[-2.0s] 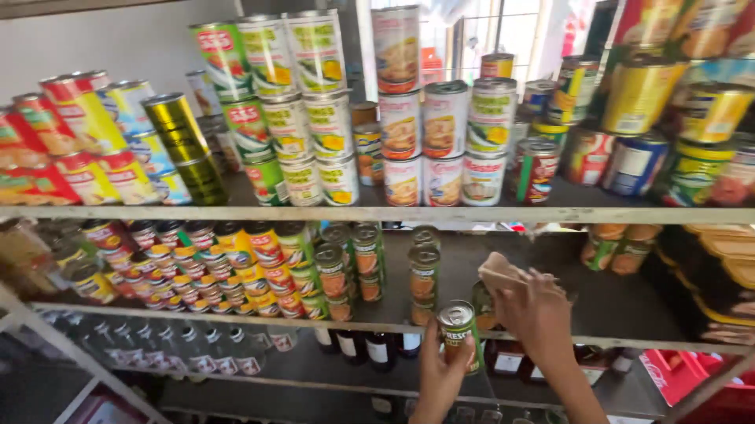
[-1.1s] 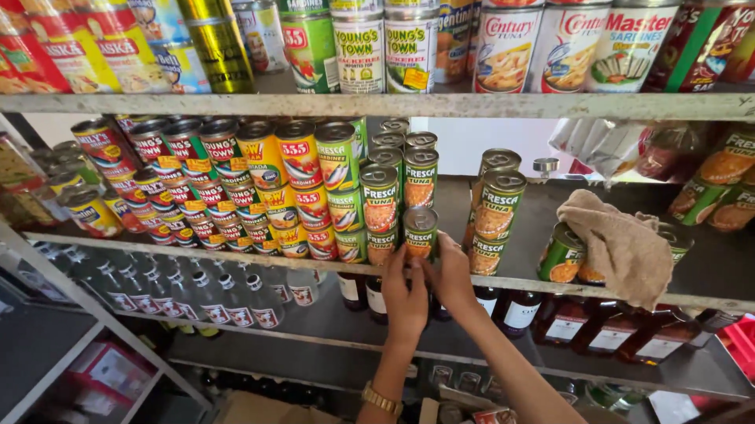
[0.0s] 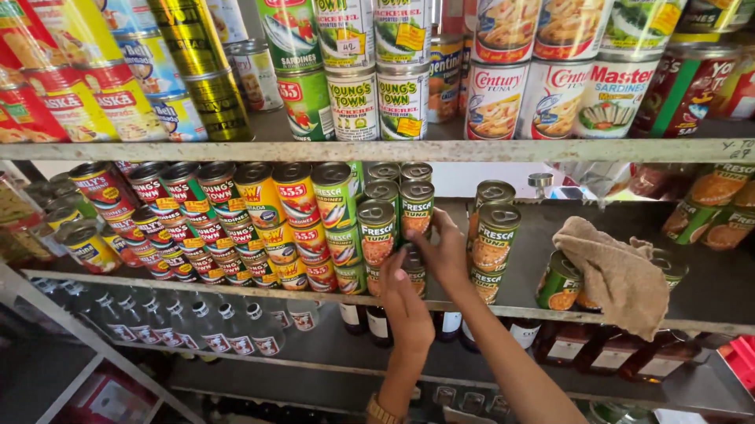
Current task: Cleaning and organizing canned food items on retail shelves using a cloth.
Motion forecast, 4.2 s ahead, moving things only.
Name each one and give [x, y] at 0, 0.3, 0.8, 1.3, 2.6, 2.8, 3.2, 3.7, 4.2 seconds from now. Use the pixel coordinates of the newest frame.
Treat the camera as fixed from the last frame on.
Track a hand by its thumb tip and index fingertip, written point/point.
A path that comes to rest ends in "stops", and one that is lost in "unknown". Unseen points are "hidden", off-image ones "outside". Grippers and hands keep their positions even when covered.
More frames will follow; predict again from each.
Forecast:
green Fresca tuna can: [416, 210] [421, 213] [414, 236] [420, 233] [432, 231] [431, 233] [435, 234] [425, 243] [425, 243]
left hand: [400, 272]/[406, 252] [392, 273]/[398, 252] [397, 271]/[403, 254] [480, 250]/[469, 226] [435, 182]/[427, 176] [436, 190]/[429, 187] [439, 194]/[433, 188] [497, 290]/[487, 268] [482, 295]/[471, 267]
right hand: [408, 230]/[424, 205] [410, 238]/[429, 210] [412, 265]/[426, 235] [457, 232]/[453, 211] [437, 219]/[444, 188] [455, 198]/[436, 194] [454, 222]/[447, 211] [509, 301]/[520, 275] [485, 285]/[493, 258]

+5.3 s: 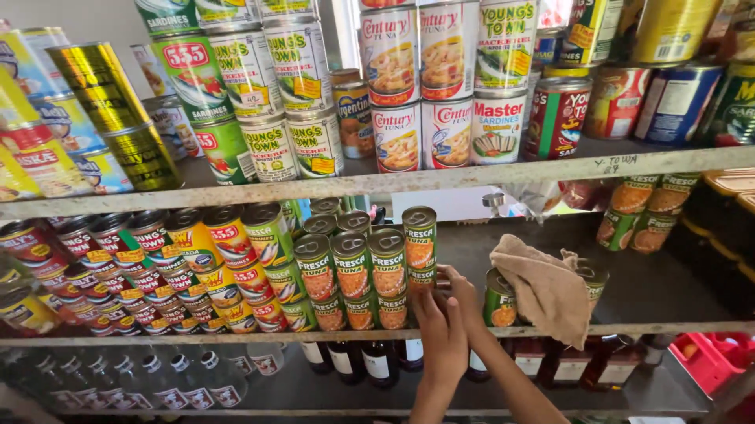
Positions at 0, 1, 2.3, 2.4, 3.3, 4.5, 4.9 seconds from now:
beige cloth: [546, 286] [546, 286] [546, 286] [546, 286] [546, 286] [564, 334] [564, 413]
stack of two Fresca tuna cans: [420, 250] [389, 223] [429, 261] [430, 263] [431, 267] [422, 266] [422, 266]
green Fresca tuna can: [500, 299] [500, 299] [500, 299] [500, 299] [500, 299] [509, 360] outside
left hand: [454, 298]/[424, 279] [423, 309]/[420, 299] [429, 301]/[428, 293] [430, 308]/[429, 294] [445, 321]/[428, 302] [559, 386]/[523, 332] outside/[521, 398]
right hand: [432, 283]/[434, 264] [405, 287]/[403, 259] [429, 295]/[434, 272] [430, 297]/[435, 274] [446, 304]/[449, 276] [574, 343]/[573, 286] [555, 419]/[576, 360]

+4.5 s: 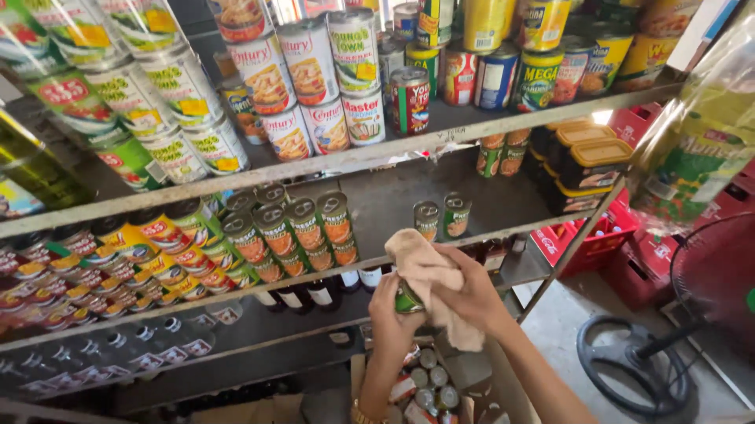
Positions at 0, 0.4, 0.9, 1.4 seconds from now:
beige cloth: [429, 278] [429, 325] [432, 362] [425, 390]
green Fresca tuna can: [408, 297] [401, 347] [395, 376] [394, 401]
left hand: [430, 311]/[406, 281] [422, 362]/[400, 326] [404, 400]/[392, 355] [404, 409]/[396, 378]
right hand: [433, 284]/[431, 247] [420, 333]/[432, 295] [412, 365]/[432, 339] [403, 401]/[420, 367]

